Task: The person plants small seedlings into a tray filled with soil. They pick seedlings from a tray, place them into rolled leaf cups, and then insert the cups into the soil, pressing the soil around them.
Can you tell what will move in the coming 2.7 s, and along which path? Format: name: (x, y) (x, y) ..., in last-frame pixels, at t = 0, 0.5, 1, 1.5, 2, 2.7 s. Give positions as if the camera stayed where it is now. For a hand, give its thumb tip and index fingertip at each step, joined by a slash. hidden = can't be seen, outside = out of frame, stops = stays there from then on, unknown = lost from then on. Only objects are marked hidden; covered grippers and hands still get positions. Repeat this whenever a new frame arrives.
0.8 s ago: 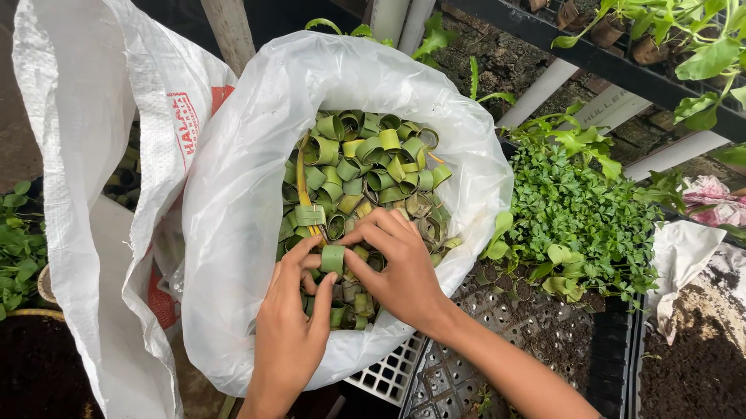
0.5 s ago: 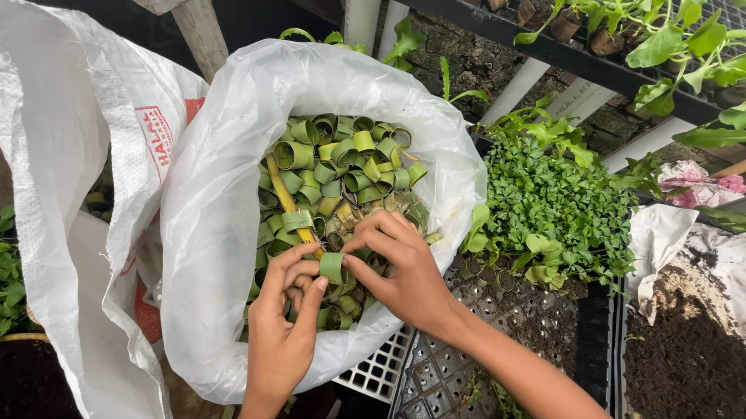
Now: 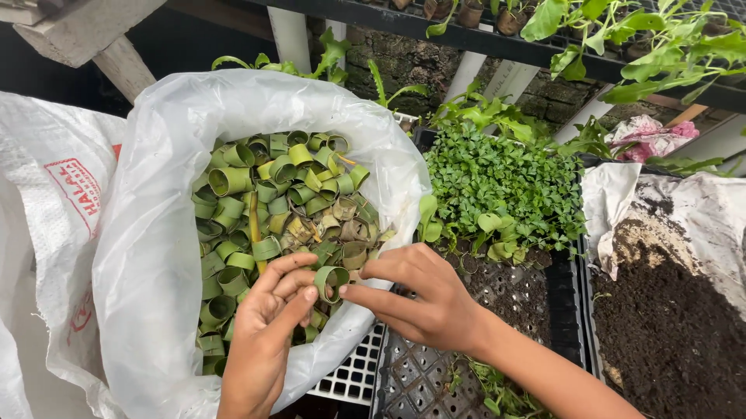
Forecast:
green rolled leaf cup: (331, 283) (454, 299) (570, 346) (629, 371) (668, 370) (659, 371)
left hand: (313, 289)/(316, 257) (432, 301)/(439, 276) (566, 349)/(552, 340) (623, 365)/(609, 365) (656, 369)/(647, 365) (625, 352)/(637, 363)
right hand: (375, 304)/(347, 290) (475, 313)/(472, 302) (585, 351)/(581, 347) (630, 384)/(642, 367) (679, 388)/(683, 375) (664, 382)/(670, 370)

